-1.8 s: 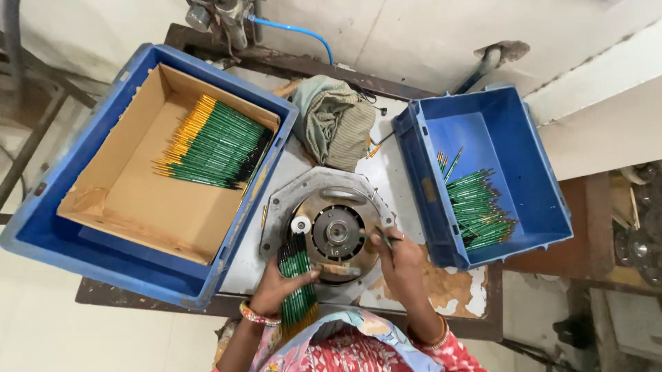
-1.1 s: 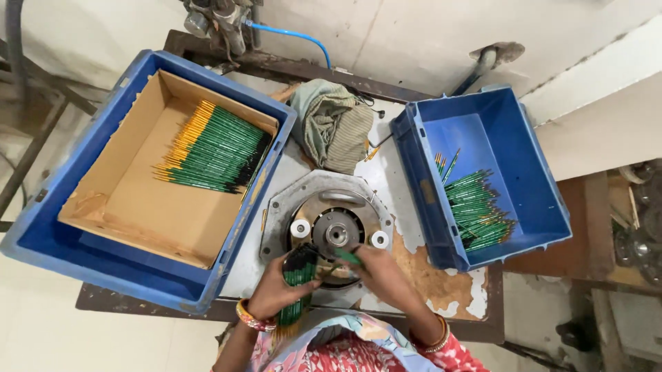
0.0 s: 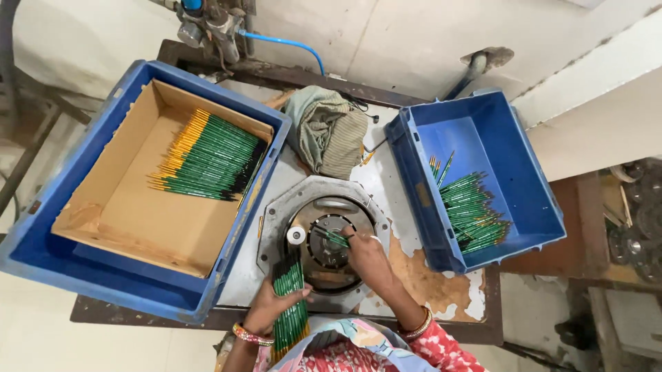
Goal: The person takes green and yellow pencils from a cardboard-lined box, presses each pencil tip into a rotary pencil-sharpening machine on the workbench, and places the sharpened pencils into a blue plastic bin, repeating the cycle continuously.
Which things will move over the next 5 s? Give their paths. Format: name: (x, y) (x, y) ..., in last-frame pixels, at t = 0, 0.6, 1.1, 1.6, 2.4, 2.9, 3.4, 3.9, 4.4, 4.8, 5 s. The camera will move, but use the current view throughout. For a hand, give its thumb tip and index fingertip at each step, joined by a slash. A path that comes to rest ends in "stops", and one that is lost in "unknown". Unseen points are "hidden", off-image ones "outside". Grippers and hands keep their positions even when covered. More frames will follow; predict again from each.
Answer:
large bundle of green and yellow pencils: (290, 305) (294, 292) (289, 294) (289, 303) (301, 301) (285, 304) (292, 292) (289, 308) (293, 296) (291, 298) (294, 288)
small bunch of green and yellow pencils: (339, 241) (376, 247) (350, 238) (340, 240) (332, 274) (337, 241) (336, 268) (338, 245) (338, 240) (341, 259) (343, 261)
left hand: (304, 290)/(300, 273) (314, 288)/(308, 267) (302, 286)/(299, 269) (304, 282)/(299, 273) (317, 302)/(319, 280) (297, 284)/(295, 274) (314, 292)/(313, 269) (298, 293)/(294, 275) (306, 286)/(302, 269) (306, 289)/(298, 268) (313, 294)/(314, 268)
right hand: (351, 249)/(344, 234) (344, 265)/(349, 257) (341, 252)/(334, 238) (353, 243)/(348, 231) (327, 285)/(329, 271) (349, 249)/(344, 233) (331, 284)/(334, 269) (347, 251)/(340, 234) (355, 244)/(352, 230) (341, 259)/(334, 244) (330, 282)/(338, 271)

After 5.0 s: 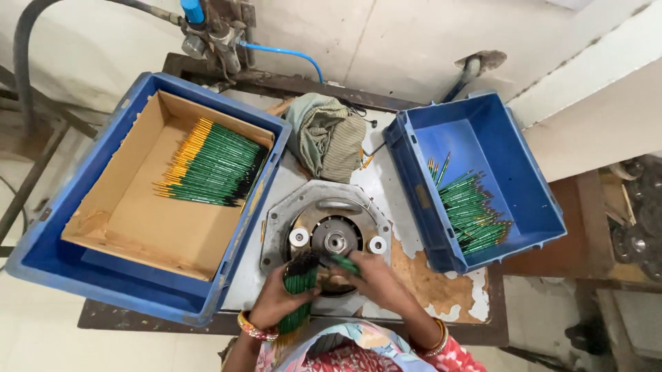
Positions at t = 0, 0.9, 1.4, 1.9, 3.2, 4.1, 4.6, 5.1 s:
large bundle of green and yellow pencils: (298, 291) (292, 284) (291, 302) (290, 301) (298, 291) (294, 290) (295, 295) (287, 301)
small bunch of green and yellow pencils: (345, 265) (364, 239) (348, 248) (337, 240) (369, 249) (342, 236) (331, 267) (337, 238)
left hand: (317, 297)/(317, 271) (307, 277)/(301, 262) (305, 291)/(302, 277) (303, 288)/(297, 269) (318, 288)/(314, 269) (311, 279)/(303, 270) (313, 291)/(307, 271) (294, 288)/(293, 278)
right hand: (333, 285)/(341, 274) (349, 262)/(352, 253) (341, 254)/(338, 242) (350, 252)/(345, 229) (341, 269)/(350, 259) (351, 245)/(359, 239) (341, 262)/(340, 241) (347, 252)/(342, 236)

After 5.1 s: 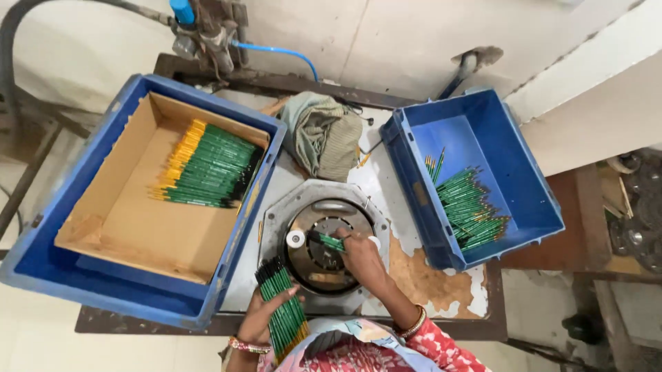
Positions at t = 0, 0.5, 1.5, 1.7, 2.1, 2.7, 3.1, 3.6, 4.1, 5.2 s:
large bundle of green and yellow pencils: (283, 308) (291, 301) (290, 309) (284, 315) (295, 295) (291, 306) (293, 304) (296, 299) (283, 312) (295, 302)
small bunch of green and yellow pencils: (333, 243) (359, 256) (334, 252) (331, 251) (359, 261) (336, 270) (336, 249) (323, 280) (335, 251) (324, 282)
left hand: (291, 294)/(290, 284) (313, 290)/(307, 276) (303, 288)/(296, 274) (294, 297)/(292, 287) (315, 292)/(312, 273) (306, 297)/(301, 280) (305, 287)/(299, 270) (314, 295)/(311, 278) (290, 296)/(290, 287) (314, 296)/(309, 273)
right hand: (344, 257)/(339, 241) (334, 280)/(338, 266) (350, 253)/(342, 241) (342, 256)/(339, 240) (330, 283)/(337, 270) (336, 263)/(336, 249) (348, 250)/(347, 239) (322, 281)/(327, 264) (341, 258)/(340, 244) (325, 276)/(330, 261)

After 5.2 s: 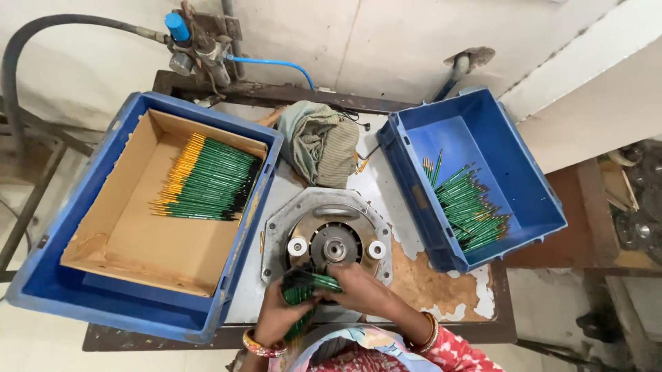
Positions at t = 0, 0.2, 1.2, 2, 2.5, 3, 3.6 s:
large bundle of green and yellow pencils: (297, 303) (293, 299) (288, 315) (291, 320) (298, 294) (313, 302) (315, 302)
small bunch of green and yellow pencils: (325, 282) (365, 254) (335, 254) (335, 256) (348, 247) (358, 254) (360, 253)
left hand: (316, 297)/(310, 274) (313, 295)/(310, 281) (297, 292)/(290, 281) (302, 293)/(296, 278) (310, 298)/(304, 282) (331, 304)/(326, 285) (332, 301)/(322, 283)
right hand: (325, 277)/(330, 261) (338, 277)/(345, 262) (346, 260)/(340, 239) (347, 262)/(341, 245) (334, 273)/(337, 273) (340, 270)/(348, 273) (340, 268)/(344, 264)

